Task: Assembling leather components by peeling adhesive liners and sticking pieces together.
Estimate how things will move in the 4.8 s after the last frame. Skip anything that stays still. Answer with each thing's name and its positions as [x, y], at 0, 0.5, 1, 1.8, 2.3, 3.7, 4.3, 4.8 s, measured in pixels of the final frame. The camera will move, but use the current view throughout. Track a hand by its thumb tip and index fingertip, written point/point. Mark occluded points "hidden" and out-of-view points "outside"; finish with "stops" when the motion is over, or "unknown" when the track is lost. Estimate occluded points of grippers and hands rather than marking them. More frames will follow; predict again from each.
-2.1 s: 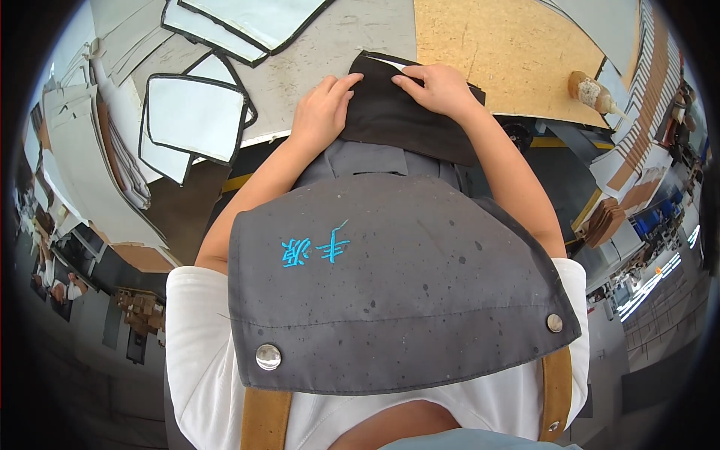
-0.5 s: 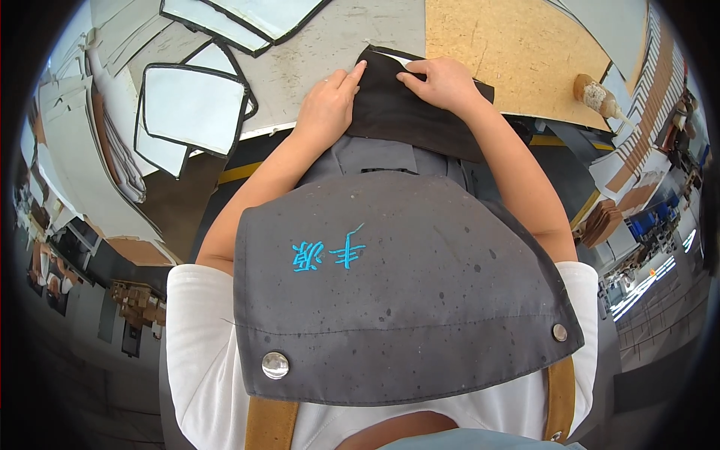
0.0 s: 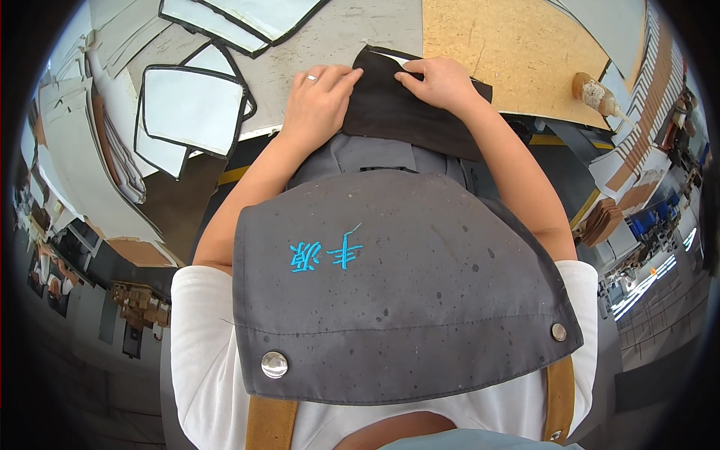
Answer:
left hand: [343, 90]/[359, 70] [342, 84]/[360, 70] [339, 84]/[357, 67] [364, 92]/[377, 61] [383, 96]/[393, 64] [422, 110]/[440, 86] [425, 107]/[445, 85] [440, 113]/[456, 89]
right hand: [399, 78]/[405, 76] [397, 77]/[405, 72] [397, 76]/[404, 74] [414, 69]/[421, 68] [411, 65]/[418, 67] [448, 82]/[453, 81] [467, 88]/[467, 90] [465, 87]/[466, 90]

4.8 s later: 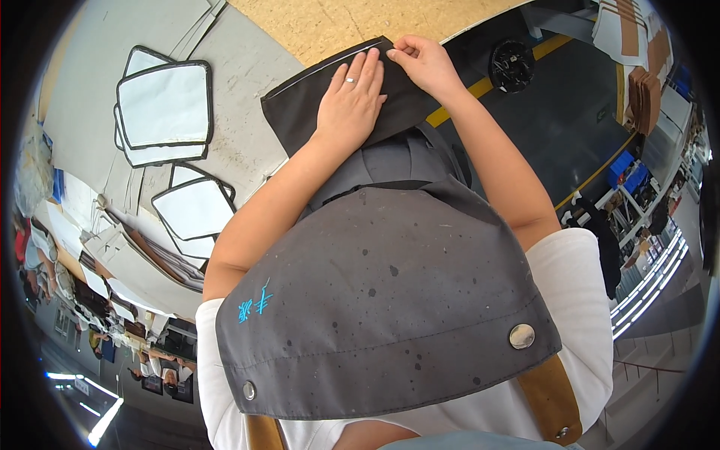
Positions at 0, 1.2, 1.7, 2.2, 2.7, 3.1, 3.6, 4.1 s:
right hand: [389, 52]/[397, 54] [390, 50]/[387, 45] [402, 55]/[397, 43] [406, 55]/[394, 44] [413, 52]/[398, 39] [412, 65]/[391, 47] stops

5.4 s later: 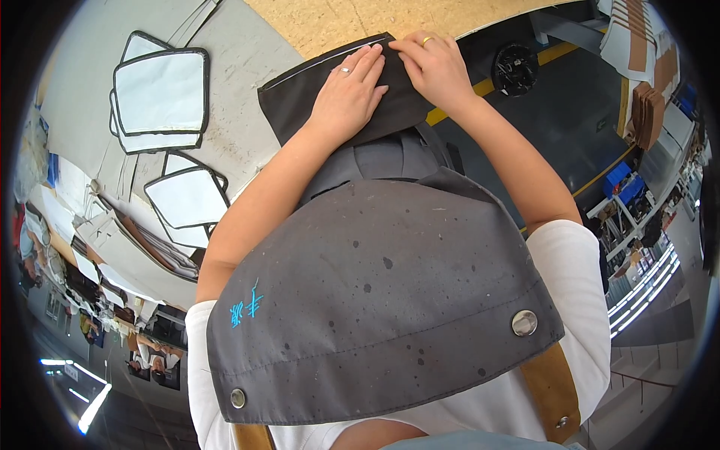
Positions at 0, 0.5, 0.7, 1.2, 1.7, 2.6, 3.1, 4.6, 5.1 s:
black leather panel with lining: [342, 93] [342, 93] [342, 92] [341, 91] [340, 89] [340, 92] [339, 91] [315, 100] [316, 98]
right hand: [407, 55]/[399, 44] [411, 72]/[392, 48] [412, 68]/[390, 44] [417, 69]/[385, 46] [428, 42]/[409, 16] [430, 70]/[424, 66] [421, 78]/[421, 85] [391, 94]/[399, 110] [372, 48]/[376, 38]

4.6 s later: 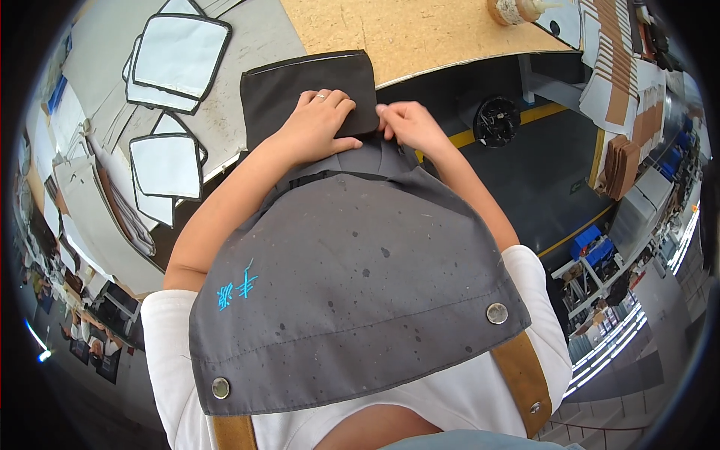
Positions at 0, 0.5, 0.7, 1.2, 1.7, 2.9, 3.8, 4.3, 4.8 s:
black leather panel with lining: [309, 99] [310, 100] [311, 100] [311, 102] [312, 103] [312, 101] [311, 101] [289, 97] [278, 117]
left hand: [356, 144]/[353, 108] [352, 97]/[352, 67] [352, 98]/[352, 68] [356, 98]/[356, 67] [351, 96]/[357, 68] [347, 76]/[348, 53] [350, 81]/[357, 57] [324, 139]/[322, 115] [266, 168]/[272, 160]
right hand: [377, 109]/[381, 125] [370, 67]/[376, 59] [370, 65]/[378, 56] [369, 66]/[375, 55] [371, 63]/[378, 59] [372, 62]/[378, 60] [384, 82]/[391, 103] [350, 95]/[359, 117] [362, 99]/[350, 80]

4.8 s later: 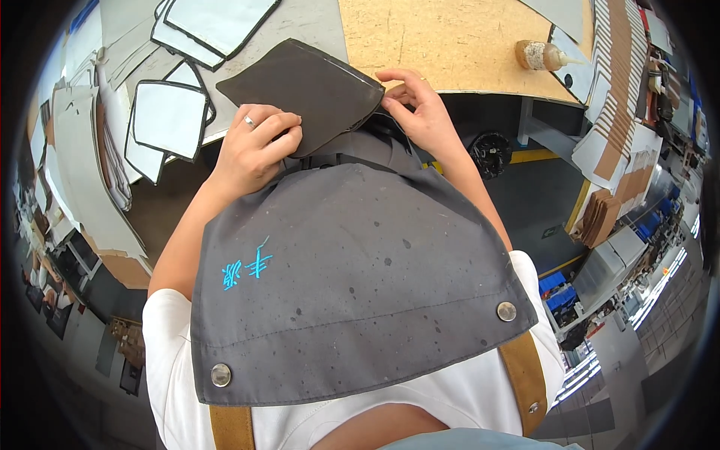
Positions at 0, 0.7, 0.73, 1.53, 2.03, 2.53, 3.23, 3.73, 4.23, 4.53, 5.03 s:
black leather panel with lining: [306, 94] [286, 86] [284, 86] [316, 75] [315, 73] [311, 74] [304, 78] [302, 79] [303, 70] [302, 53] [300, 47]
left hand: [281, 141]/[292, 134] [249, 144]/[260, 140] [249, 144]/[258, 140] [268, 111]/[279, 107] [264, 111]/[276, 107] [259, 112]/[270, 107] [257, 110]/[265, 107] [252, 94]/[256, 91] [254, 59]/[255, 46] [248, 41]/[250, 29] [250, 40]/[251, 28]
right hand: [387, 101]/[381, 81] [387, 103]/[380, 103] [388, 103]/[380, 103] [398, 95]/[400, 85] [395, 95]/[396, 78] [388, 97]/[380, 86] [385, 105]/[378, 103] [390, 102]/[383, 99] [370, 63]/[372, 43] [371, 42]/[371, 28] [373, 33]/[370, 26]

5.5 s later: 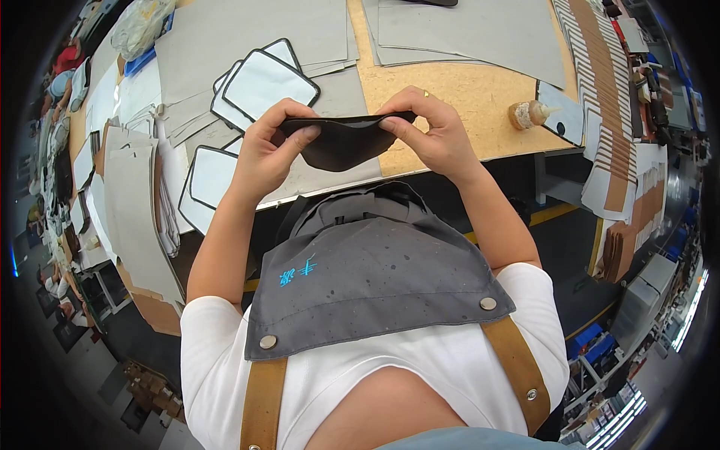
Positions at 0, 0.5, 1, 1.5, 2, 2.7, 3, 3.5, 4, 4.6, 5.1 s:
black leather panel with lining: [344, 141] [351, 144] [343, 136] [364, 156] [372, 151] [373, 141] [370, 135] [344, 138] [332, 157] [344, 153] [366, 118]
left hand: [317, 130]/[316, 122] [325, 127]/[329, 113] [324, 125]/[330, 118] [341, 125]/[343, 118] [368, 140]/[368, 125] [375, 133]/[372, 119] [374, 134]/[371, 119] [355, 123]/[352, 116] [338, 137]/[336, 130] [350, 156]/[347, 142] [385, 202]/[394, 184]
right hand: [386, 126]/[382, 117] [388, 124]/[384, 119] [386, 124]/[381, 114] [392, 124]/[386, 116] [387, 137]/[391, 126] [393, 128]/[401, 118] [392, 132]/[398, 122] [385, 132]/[391, 126] [381, 145]/[386, 139] [370, 157]/[373, 147] [445, 142]/[444, 130]

